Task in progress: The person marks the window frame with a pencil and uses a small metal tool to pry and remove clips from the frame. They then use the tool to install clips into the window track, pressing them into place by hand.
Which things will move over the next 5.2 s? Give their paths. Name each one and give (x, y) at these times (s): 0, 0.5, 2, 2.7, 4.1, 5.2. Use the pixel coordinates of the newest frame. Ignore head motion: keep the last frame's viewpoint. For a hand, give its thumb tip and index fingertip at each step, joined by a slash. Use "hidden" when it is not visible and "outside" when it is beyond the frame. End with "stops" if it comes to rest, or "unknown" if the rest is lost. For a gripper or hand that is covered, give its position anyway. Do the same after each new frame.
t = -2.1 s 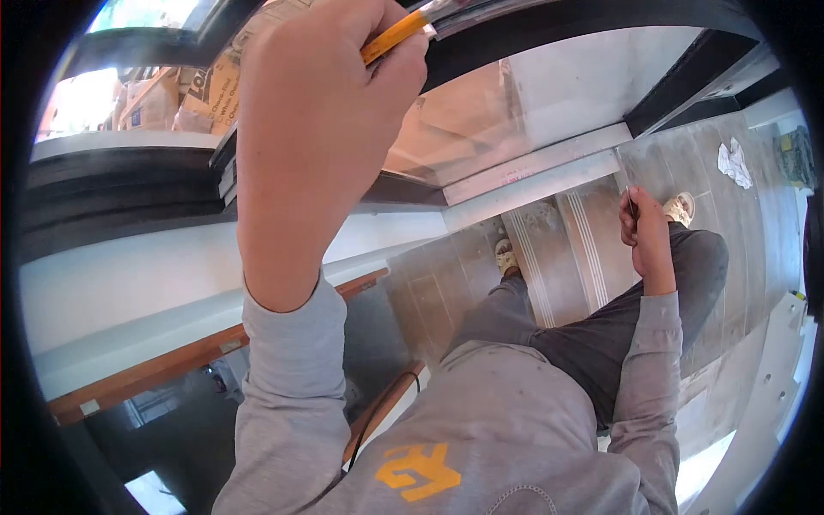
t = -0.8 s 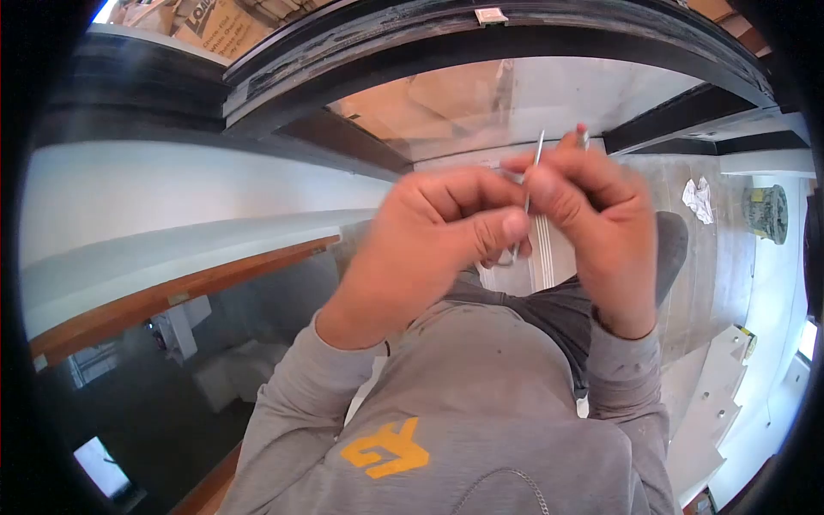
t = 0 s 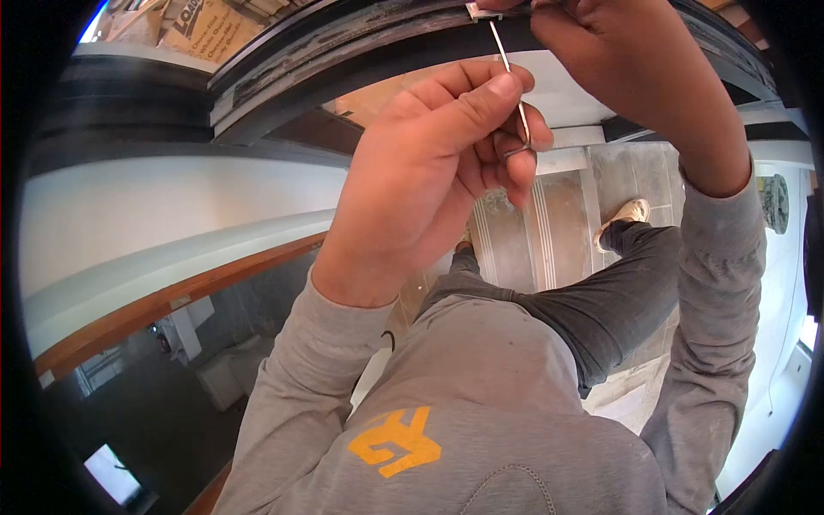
yellow pencil: hidden hidden outside (595, 97) (565, 108) hidden
silver hex key: (514, 88) (511, 73) (498, 54) (497, 55) (504, 66) (438, 34)
left hand: (490, 67)/(531, 81) (485, 54)/(528, 63) (483, 36)/(508, 43) (485, 37)/(504, 42) (489, 40)/(496, 41) (395, 50)/(387, 36)
right hand: (547, 18)/(509, 15) (540, 28)/(511, 13) (526, 14)/(502, 3) (497, 132)/(533, 117) (517, 126)/(559, 148) (582, 70)/(599, 11)

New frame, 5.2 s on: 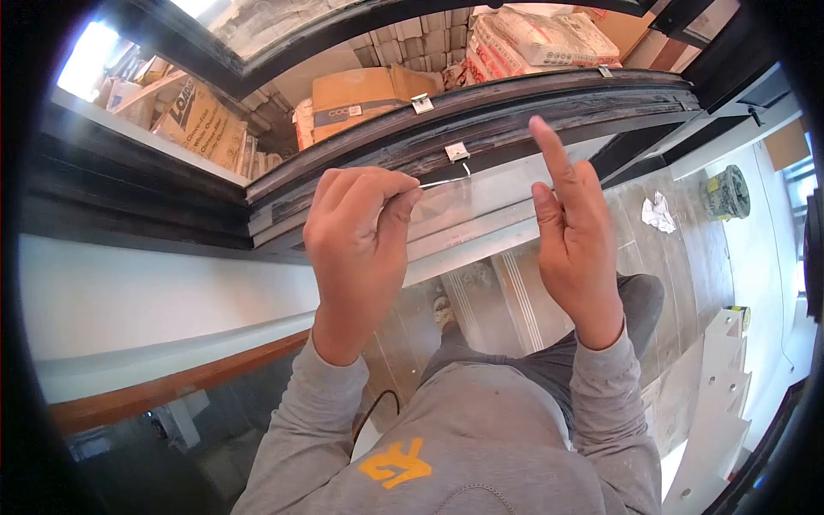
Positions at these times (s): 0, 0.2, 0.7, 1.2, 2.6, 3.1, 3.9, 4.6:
yellow pencil: hidden hidden hidden hidden hidden (528, 165) (513, 161) (581, 141)
silver hex key: (438, 183) (433, 178) (432, 181) (427, 177) (422, 173) (422, 160) (421, 158) hidden
left hand: (410, 194)/(407, 187) (406, 188)/(399, 186) (408, 191)/(402, 188) (405, 188)/(399, 188) (406, 170)/(397, 177) (407, 151)/(400, 160) (411, 150)/(402, 161) (482, 111)/(484, 111)
right hand: (527, 190)/(536, 144) (494, 183)/(495, 139) (468, 174)/(476, 151) (465, 165)/(473, 150) (488, 171)/(492, 156) (509, 181)/(505, 162) (496, 163)/(499, 163) (539, 125)/(542, 109)

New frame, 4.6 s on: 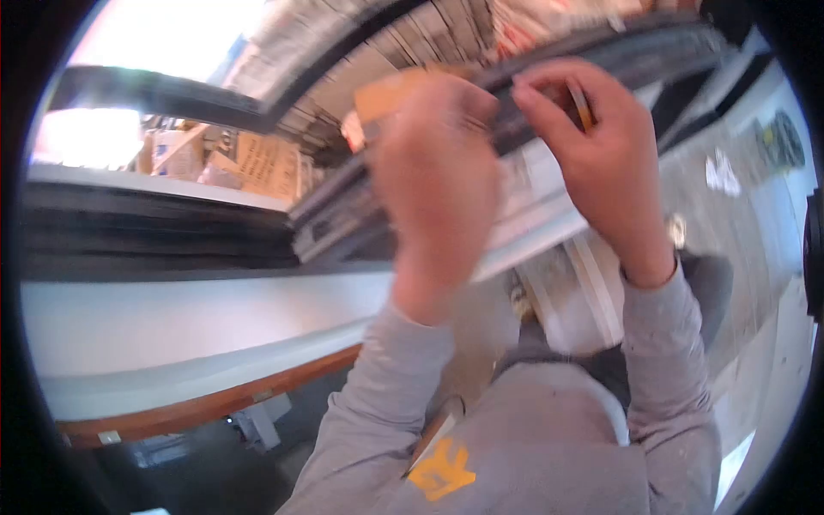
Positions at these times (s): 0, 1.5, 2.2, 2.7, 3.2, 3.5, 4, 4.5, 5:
yellow pencil: (582, 107) (467, 242) (478, 243) (633, 200) (622, 131) (536, 167) (506, 177) (500, 231) (635, 232)
silver hex key: hidden (433, 187) (415, 151) (452, 160) (481, 168) (496, 172) (473, 171) (554, 180) (624, 194)
left hand: (469, 101)/(472, 101) (401, 224)/(410, 219) (373, 138)/(385, 148) (505, 69)/(489, 76) (558, 163)/(555, 157) (520, 212)/(514, 198) (468, 230)/(473, 236) (410, 216)/(438, 205) (435, 210)/(447, 206)
right hand: (527, 101)/(530, 82) (425, 192)/(414, 214) (432, 162)/(401, 173) (601, 183)/(584, 182) (590, 104)/(586, 105) (502, 164)/(510, 157) (459, 177)/(466, 192) (454, 181)/(447, 197) (457, 182)/(469, 199)

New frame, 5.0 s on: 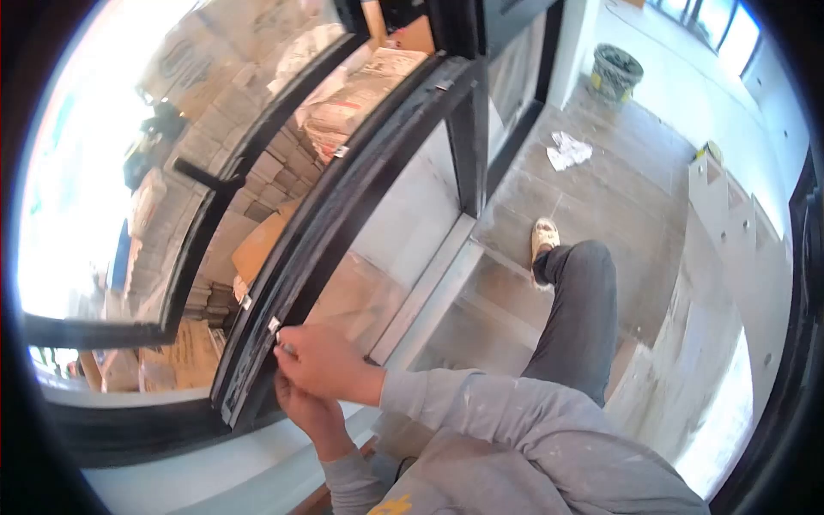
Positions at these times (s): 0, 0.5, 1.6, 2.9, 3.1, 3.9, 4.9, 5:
yellow pencil: (414, 315) (510, 257) (523, 249) (477, 178) (471, 179) (460, 190) stops
silver hex key: (394, 292) (452, 268) (489, 228) (421, 165) (418, 166) (405, 171) (412, 167) (412, 168)
left hand: (284, 366)/(290, 360) (366, 265)/(373, 249) (373, 166)/(382, 151) stops
right hand: (278, 349)/(293, 353) (471, 242)/(468, 253) (502, 221)/(503, 228) (431, 174)/(434, 172) (427, 176)/(429, 171) (427, 181)/(424, 182) (426, 177)/(426, 166) (425, 178)/(426, 168)

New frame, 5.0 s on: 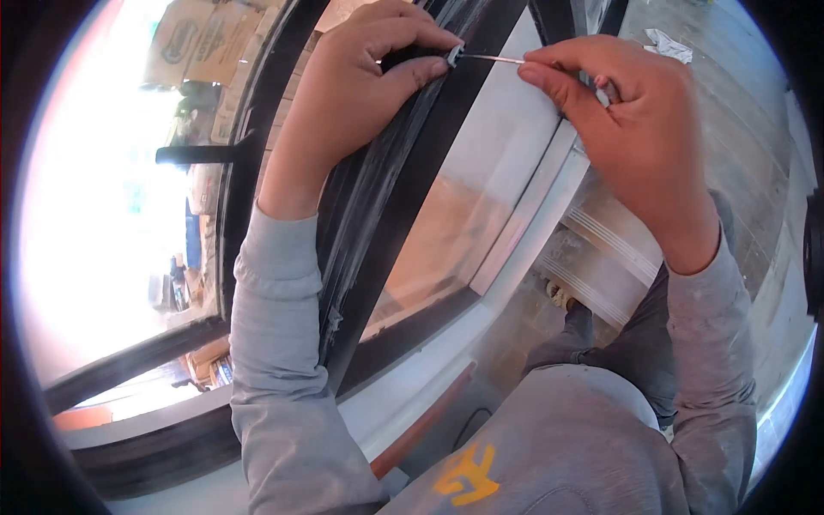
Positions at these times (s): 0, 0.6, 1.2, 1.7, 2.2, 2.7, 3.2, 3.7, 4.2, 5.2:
yellow pencil: (606, 89) (615, 80) (613, 79) (579, 91) (573, 92) (568, 94) (596, 71) (597, 74) (596, 103) (588, 86)
left hand: (437, 68)/(448, 45) (441, 71)/(455, 46) (439, 73)/(456, 47) (439, 75)/(454, 49) (436, 72)/(450, 48) (435, 68)/(451, 44) (441, 77)/(446, 66) (437, 73)/(437, 52) (437, 70)/(441, 51) (442, 73)/(444, 62)
right hand: (537, 77)/(535, 59) (535, 71)/(533, 57) (534, 73)/(533, 58) (533, 64)/(530, 57) (542, 71)/(538, 60) (524, 89)/(543, 93) (523, 58)/(561, 107) (525, 59)/(545, 66) (557, 64)/(565, 59) (541, 72)/(547, 70)

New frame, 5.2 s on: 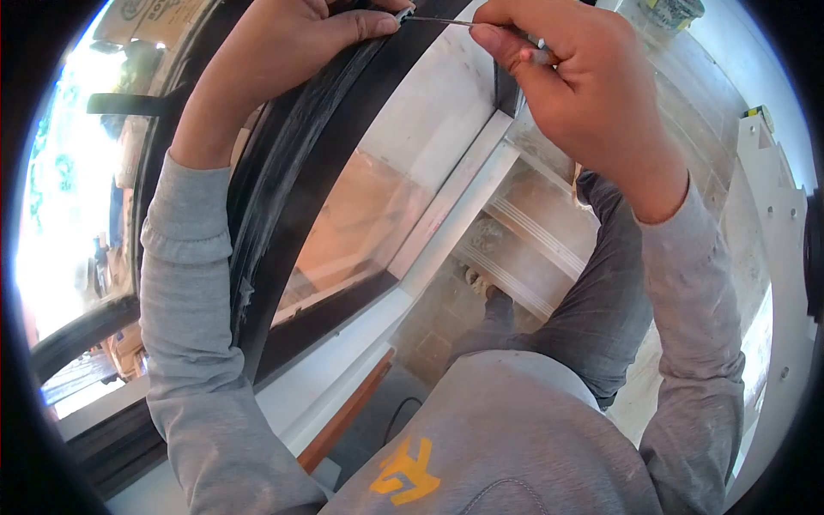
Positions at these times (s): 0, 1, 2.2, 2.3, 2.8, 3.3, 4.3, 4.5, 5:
yellow pencil: (541, 57) (518, 61) (537, 62) (535, 69) (540, 45) (538, 108) (576, 93) (585, 63) (503, 28)
silver hex key: (458, 22) (450, 22) (448, 29) (449, 28) (454, 27) (448, 31) (490, 19) (490, 56) (420, 17)
left hand: (391, 28)/(395, 18) (393, 26)/(385, 19) stops
right hand: (495, 37)/(501, 37) (479, 13)/(509, 69) (479, 28)/(487, 64) (478, 51)/(511, 76) (488, 15)/(486, 81) (472, 86)/(496, 70) (517, 37)/(529, 46) (521, 38)/(529, 42) (429, 21)/(431, 29)

